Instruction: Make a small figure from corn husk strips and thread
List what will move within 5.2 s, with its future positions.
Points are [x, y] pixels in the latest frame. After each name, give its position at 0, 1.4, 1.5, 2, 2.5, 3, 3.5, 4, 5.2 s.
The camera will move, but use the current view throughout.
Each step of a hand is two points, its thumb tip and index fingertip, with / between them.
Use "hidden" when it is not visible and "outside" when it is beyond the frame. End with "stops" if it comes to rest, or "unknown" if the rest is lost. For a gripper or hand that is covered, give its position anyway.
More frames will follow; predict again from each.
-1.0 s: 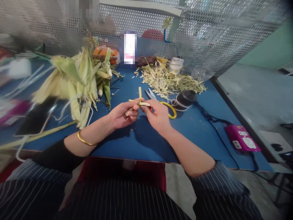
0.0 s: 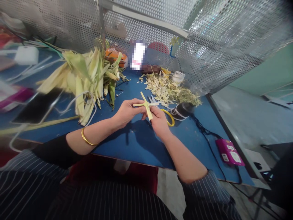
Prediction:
knotted green husk strip figure: [146, 105] [147, 103] [147, 103] [144, 105] [144, 107] [146, 117] [147, 121] [145, 111] [145, 110]
left hand: [150, 109]/[149, 108] [149, 107]/[151, 107] [149, 107]/[153, 107] [149, 109]/[148, 107] [146, 108]/[146, 106] [149, 114]/[142, 121] [149, 122]/[144, 127] [146, 103]/[147, 113] [146, 108]/[147, 108]
right hand: [146, 110]/[144, 117] [157, 103]/[154, 103] [151, 106]/[150, 106] [149, 110]/[147, 112] [146, 112]/[146, 117] [150, 109]/[150, 108] [148, 110]/[148, 113] [153, 103]/[151, 108] [145, 111]/[146, 116]

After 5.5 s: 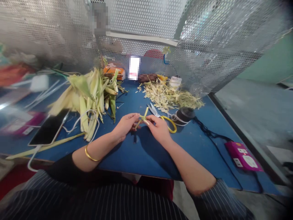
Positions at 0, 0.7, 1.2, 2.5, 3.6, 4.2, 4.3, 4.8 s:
pale corn husk: hidden hidden hidden [94, 129] [139, 117] [137, 114] [137, 114] [134, 113]
left hand: [141, 114]/[142, 116] [140, 118]/[140, 109] [131, 119]/[130, 115] [95, 121]/[94, 125] [137, 120]/[139, 121] [136, 122]/[135, 118] [135, 121]/[134, 119] [135, 120]/[132, 118]
right hand: [145, 120]/[144, 122] [146, 125]/[142, 115] [138, 129]/[136, 125] [139, 128]/[137, 124] [142, 125]/[143, 126] [145, 121]/[145, 124] [145, 121]/[145, 124] [138, 128]/[139, 128]

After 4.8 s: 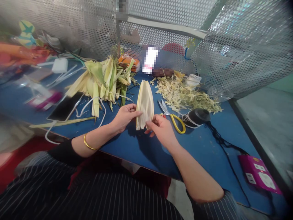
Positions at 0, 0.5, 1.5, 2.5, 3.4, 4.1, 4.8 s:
pale corn husk: [145, 105] [146, 108] [155, 109] [158, 105] [154, 111] [155, 110] [156, 117]
yellow-green husk strip: hidden hidden hidden [128, 102] [126, 97] stops
left hand: [144, 112]/[142, 110] [141, 115]/[143, 109] [150, 122]/[152, 114] [138, 91]/[140, 94] [156, 110]/[156, 112] [156, 109]/[153, 115] [160, 118]/[155, 122]
right hand: [146, 121]/[147, 122] [153, 117]/[153, 119] [153, 118]/[154, 120] [161, 112]/[160, 114] [160, 113]/[159, 112] [170, 108]/[172, 112] [183, 105]/[184, 106]

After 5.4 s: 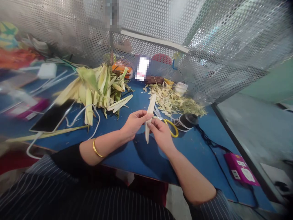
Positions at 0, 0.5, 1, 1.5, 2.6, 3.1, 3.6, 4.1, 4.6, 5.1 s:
pale corn husk: [150, 117] [153, 115] [151, 116] [154, 129] [151, 126] [154, 121] [152, 121] [160, 118] [163, 114] [152, 117]
left hand: [153, 115]/[151, 119] [133, 92]/[135, 98] [152, 116]/[149, 120] [156, 126]/[150, 133] [156, 123]/[149, 123] [155, 121]/[149, 123] [154, 116]/[148, 118] [156, 131]/[152, 128] [157, 129]/[152, 129] [149, 108]/[151, 106]
right hand: [147, 123]/[148, 128] [154, 120]/[155, 127] [153, 118]/[151, 123] [159, 118]/[160, 117] [156, 119]/[156, 121] [153, 121]/[153, 119] [154, 121]/[153, 119] [162, 116]/[161, 118] [162, 115]/[162, 116] [154, 122]/[151, 121]

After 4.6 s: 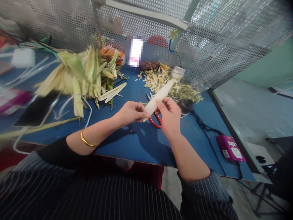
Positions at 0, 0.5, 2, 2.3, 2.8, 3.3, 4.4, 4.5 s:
pale corn husk: [158, 100] [146, 104] [131, 102] [131, 101] [132, 102] [131, 104] [134, 103] [135, 103]
red and yellow scissors: [156, 111] [156, 111] [157, 108] [165, 103] [159, 110] [159, 110] [156, 114] [160, 117]
left hand: [151, 116]/[147, 117] [142, 94]/[145, 92] [139, 95]/[136, 98] [138, 94]/[136, 96] [139, 97]/[137, 98] [139, 98]/[137, 100] [138, 94]/[136, 96] [140, 95]/[137, 97]
right hand: [157, 101]/[157, 103] [149, 109]/[145, 109] [159, 114]/[160, 105] [164, 110]/[164, 103] [157, 116]/[156, 107] [156, 114]/[155, 107] [154, 112]/[155, 110] [141, 108]/[144, 104]

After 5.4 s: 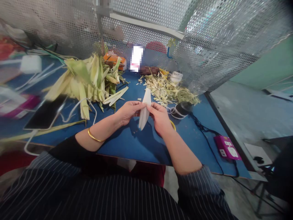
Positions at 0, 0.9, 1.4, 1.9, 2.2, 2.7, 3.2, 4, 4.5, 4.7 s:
pale corn husk: [145, 109] [145, 109] [143, 108] [137, 100] [135, 101] [142, 108] [137, 112] [136, 116] [146, 110] [151, 108]
pale tapered husk strip: hidden hidden hidden [162, 100] [207, 113] [197, 121] [188, 129] stops
left hand: [148, 104]/[147, 108] [148, 104]/[148, 107] [146, 101]/[143, 105] [140, 97]/[137, 101] [139, 97]/[136, 100] [148, 104]/[144, 105] [144, 109]/[140, 108] [145, 106]/[141, 108] [147, 115]/[144, 114] [146, 119]/[145, 118]
right hand: [147, 105]/[147, 109] [147, 106]/[147, 108] [149, 104]/[150, 108] [162, 107]/[159, 111] [205, 117]/[201, 120] [172, 104]/[170, 103] [140, 104]/[142, 106] [145, 101]/[148, 104] [156, 96]/[156, 98] [162, 92]/[163, 95]

